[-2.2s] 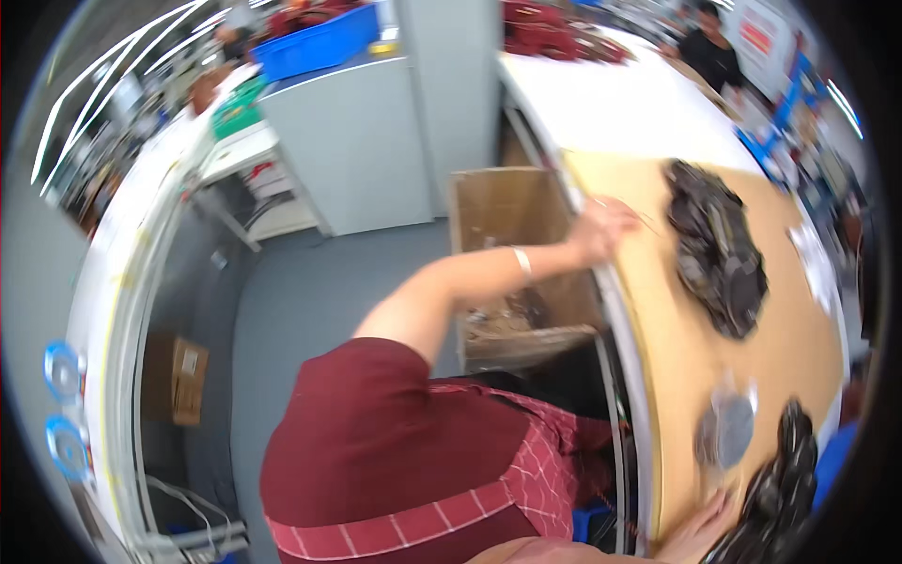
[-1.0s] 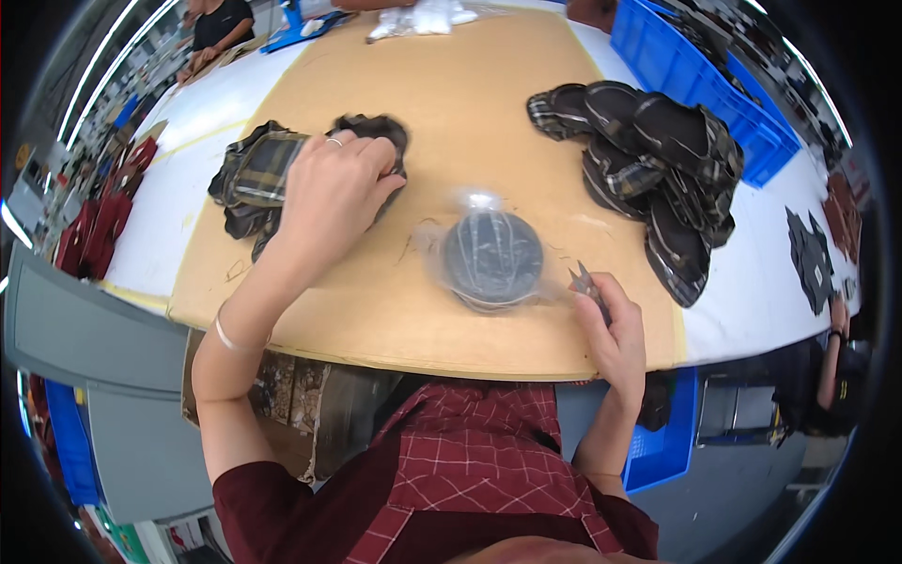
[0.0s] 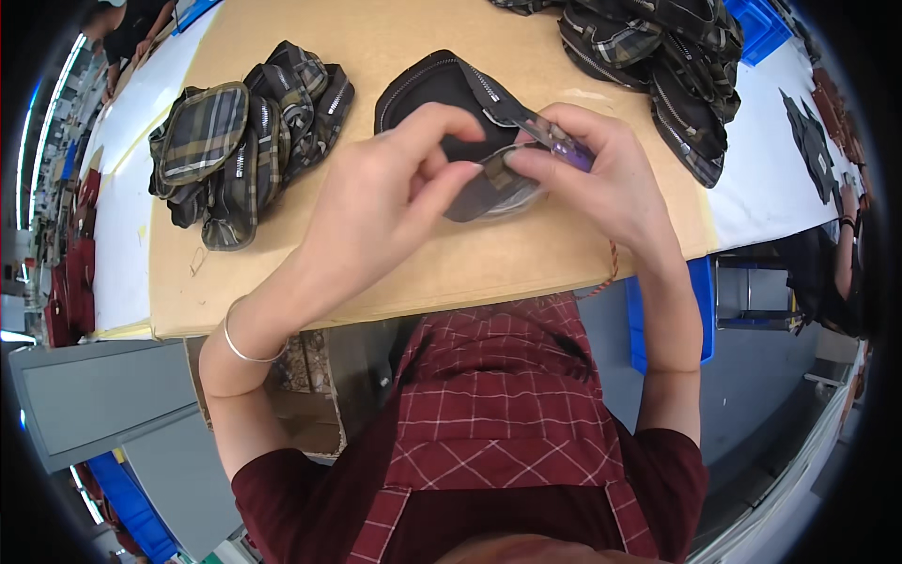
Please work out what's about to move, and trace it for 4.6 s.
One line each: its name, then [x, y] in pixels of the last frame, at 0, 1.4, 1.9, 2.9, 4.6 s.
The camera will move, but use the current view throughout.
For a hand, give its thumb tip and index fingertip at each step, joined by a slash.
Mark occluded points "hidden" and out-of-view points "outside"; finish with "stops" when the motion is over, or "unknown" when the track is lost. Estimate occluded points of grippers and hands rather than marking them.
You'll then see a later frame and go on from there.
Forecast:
purple-handled thread snips: [561, 144] [517, 233] [553, 216] [556, 204] [556, 206]
plaid zippered pouch piece with black lining: [451, 120] [463, 131] [469, 134] [463, 127] hidden
left hand: [461, 178]/[465, 143] [472, 220]/[473, 202] [476, 231]/[475, 207] [492, 219]/[507, 149] unknown
right hand: [517, 165]/[524, 149] [501, 248]/[534, 240] [536, 226]/[558, 216] [545, 217]/[562, 205] [537, 217]/[554, 207]

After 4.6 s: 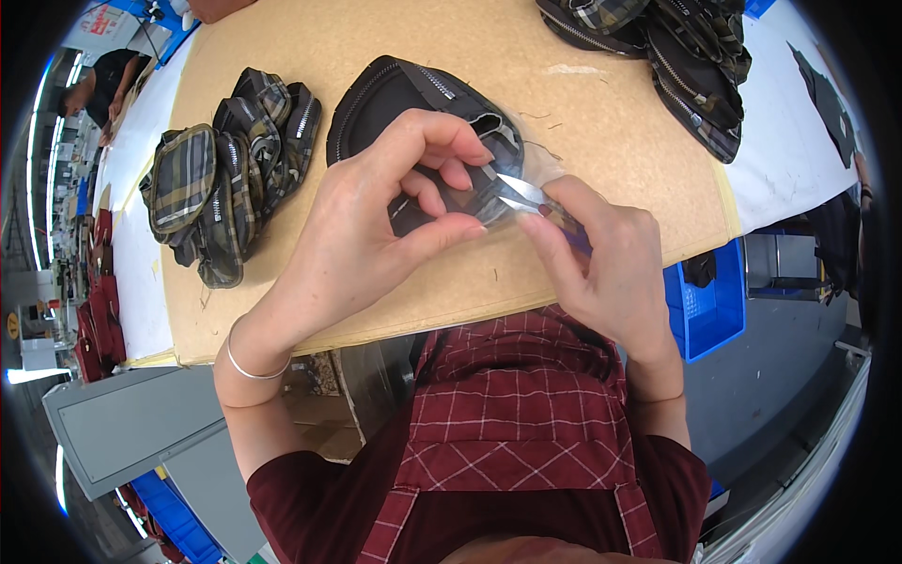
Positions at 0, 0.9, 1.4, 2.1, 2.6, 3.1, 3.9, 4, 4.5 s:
purple-handled thread snips: [544, 206] [536, 191] [541, 204] [530, 202] [549, 215] [532, 211] [530, 213] [532, 213] [458, 248]
right hand: [521, 222]/[543, 206] [522, 213]/[532, 212] [522, 223]/[551, 209] [515, 218]/[516, 215] [532, 229]/[557, 220] [524, 226]/[542, 213] [521, 225]/[542, 213] [519, 220]/[552, 219] [482, 240]/[468, 203]

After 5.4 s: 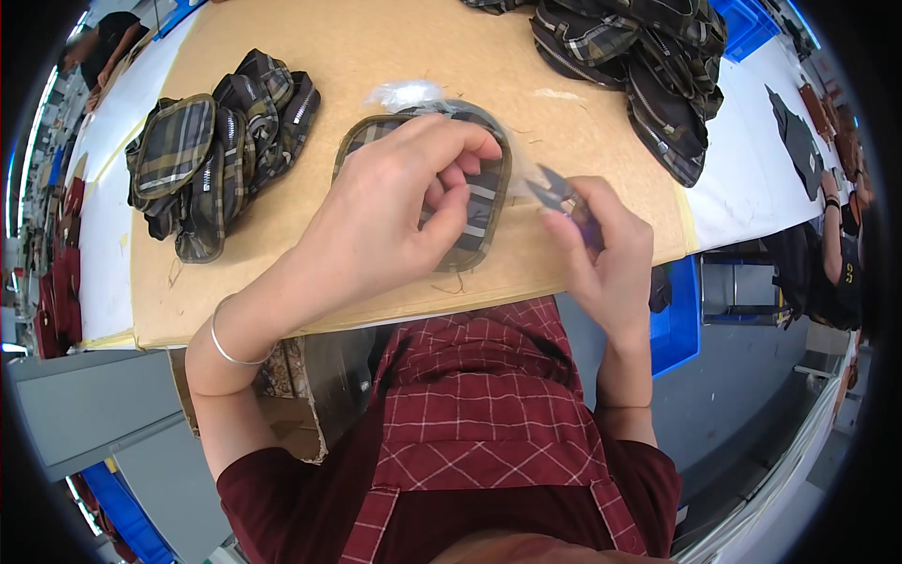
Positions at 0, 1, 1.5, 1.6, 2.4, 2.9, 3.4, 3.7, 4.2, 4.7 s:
purple-handled thread snips: [567, 203] [534, 239] [526, 233] [525, 228] [523, 241] [526, 240] [526, 237] [525, 236] [559, 231] [518, 243]
left hand: [455, 190]/[482, 157] [467, 261]/[454, 201] [451, 233]/[459, 186] [449, 229]/[458, 179] [472, 214]/[469, 199] [458, 200]/[477, 181] [449, 198]/[476, 175] [448, 199]/[477, 173] [468, 224]/[494, 201] [471, 211]/[474, 197]
right hand: [542, 210]/[560, 193] [514, 246]/[539, 237] [506, 238]/[533, 229] [499, 240]/[526, 224] [508, 248]/[537, 246] [511, 247]/[545, 251] [508, 246]/[542, 246] [508, 247]/[539, 239] [538, 240]/[556, 230] [508, 254]/[531, 251]

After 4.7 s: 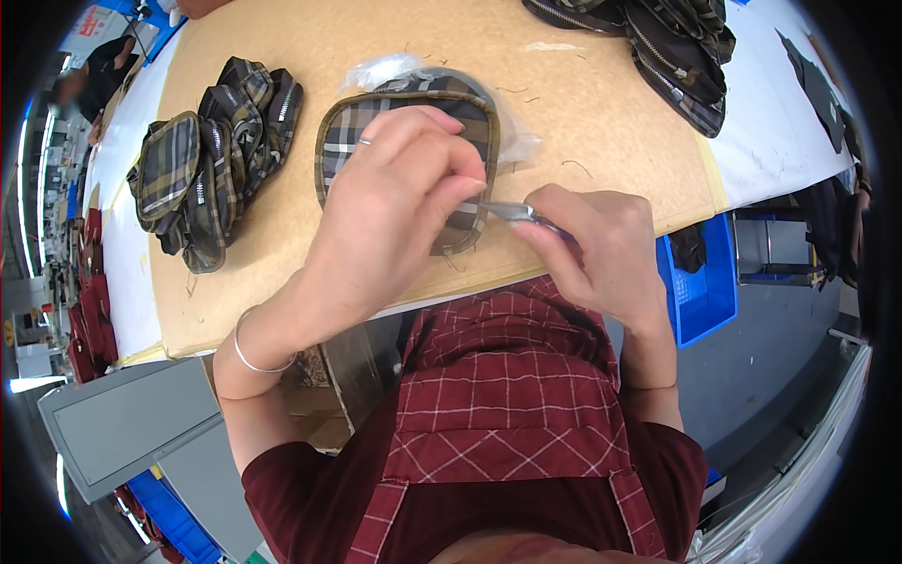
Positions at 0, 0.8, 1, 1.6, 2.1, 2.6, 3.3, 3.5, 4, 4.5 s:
purple-handled thread snips: [524, 214] [520, 209] [524, 199] [560, 170] [594, 70] [519, 133] outside outside [732, 63] [533, 148]
plaid zippered pouch piece with black lining: [407, 166] [410, 166] [408, 166] [375, 127] [380, 149] [388, 136] outside outside stops
plaid zippered pouch piece with black lining: [168, 165] [168, 165] [168, 165] [168, 165] [168, 165] [168, 165] [168, 165] [175, 161] [192, 58] [408, 128]
left hand: [464, 186]/[465, 170] [461, 204]/[452, 192] [462, 211]/[448, 197] [171, 348]/[115, 313] [371, 178]/[320, 53] [365, 129]/[354, 82] [174, 199]/[170, 168] [144, 208]/[126, 185] [106, 154]/[114, 154] [360, 165]/[345, 172]
right hand: [513, 228]/[540, 222] [510, 220]/[545, 212] [515, 214]/[546, 208] [498, 182]/[494, 135] [529, 83]/[518, 54] [464, 156]/[470, 145] outside outside [703, 59]/[695, 26] [482, 169]/[495, 120]

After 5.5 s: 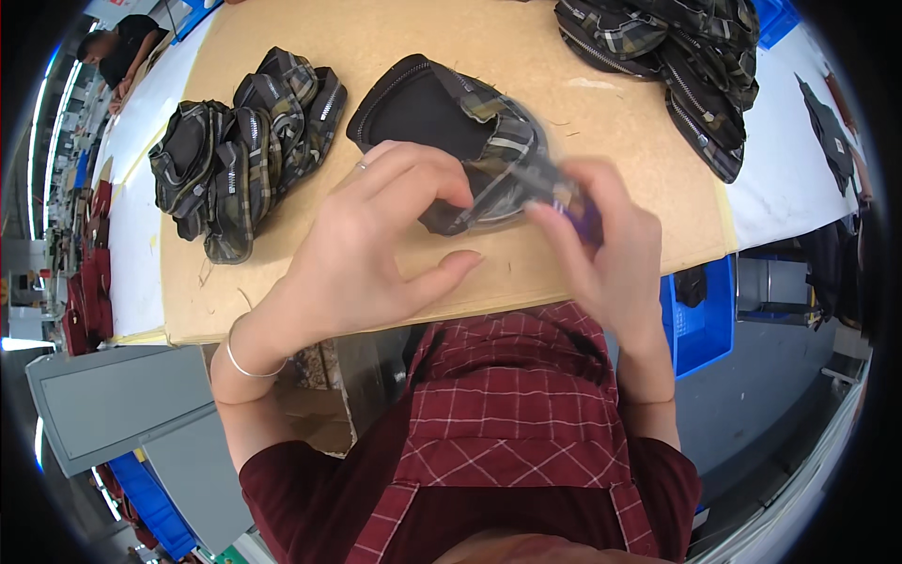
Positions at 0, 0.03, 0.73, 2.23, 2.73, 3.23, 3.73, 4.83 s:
purple-handled thread snips: [561, 196] [558, 210] [516, 233] [518, 235] [510, 229] [505, 229] [501, 229] [510, 234]
left hand: [458, 241]/[463, 208] [458, 239]/[460, 206] [459, 225]/[457, 212] [459, 223]/[456, 213] [456, 227]/[453, 210] [465, 219]/[458, 211] [461, 238]/[449, 225] [447, 284]/[437, 256]
right hand: [527, 212]/[553, 174] [525, 223]/[550, 185] [506, 248]/[533, 233] [504, 251]/[531, 231] [514, 246]/[533, 230] [514, 247]/[529, 230] [530, 247]/[527, 229] [506, 246]/[526, 232]

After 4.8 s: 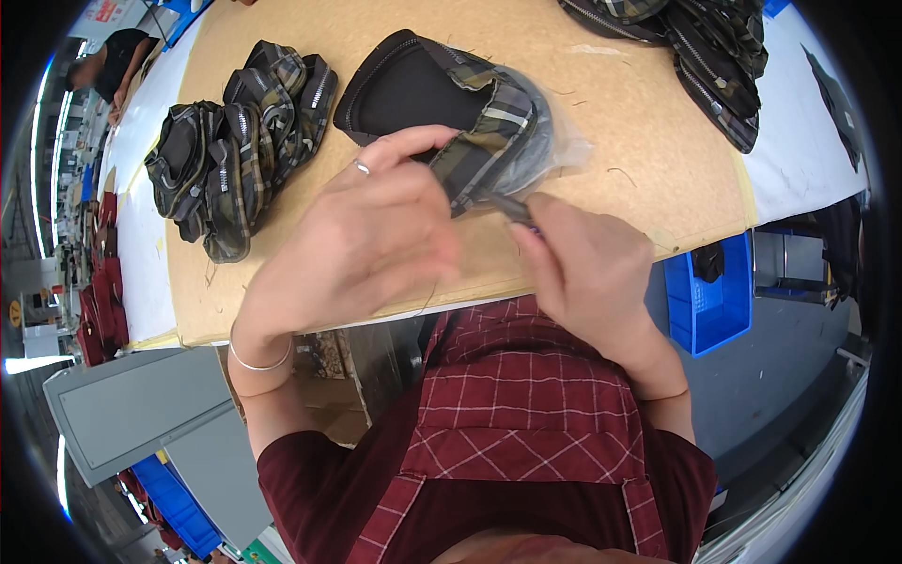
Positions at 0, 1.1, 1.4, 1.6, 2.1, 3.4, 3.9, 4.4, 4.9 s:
purple-handled thread snips: [517, 213] [552, 172] [554, 174] [550, 173] [472, 260] [571, 181] [575, 208] [560, 218] [550, 213]
plaid zippered pouch piece with black lining: [440, 113] [441, 100] [439, 100] [438, 101] [460, 131] [441, 138] [447, 153] [443, 149] [440, 143]
left hand: [451, 270]/[439, 241] [485, 129]/[488, 117] [492, 139]/[492, 129] [492, 133]/[486, 126] [443, 70]/[460, 77] [510, 159]/[521, 140] [482, 214]/[477, 164] [484, 217]/[495, 166] [484, 195]/[490, 185]
right hand: [514, 226]/[535, 210] [541, 183]/[567, 182] [542, 183]/[570, 186] [539, 182]/[567, 185] [500, 249]/[480, 213] [553, 196]/[577, 183] [552, 216]/[580, 199] [537, 230]/[569, 214] [535, 223]/[572, 229]

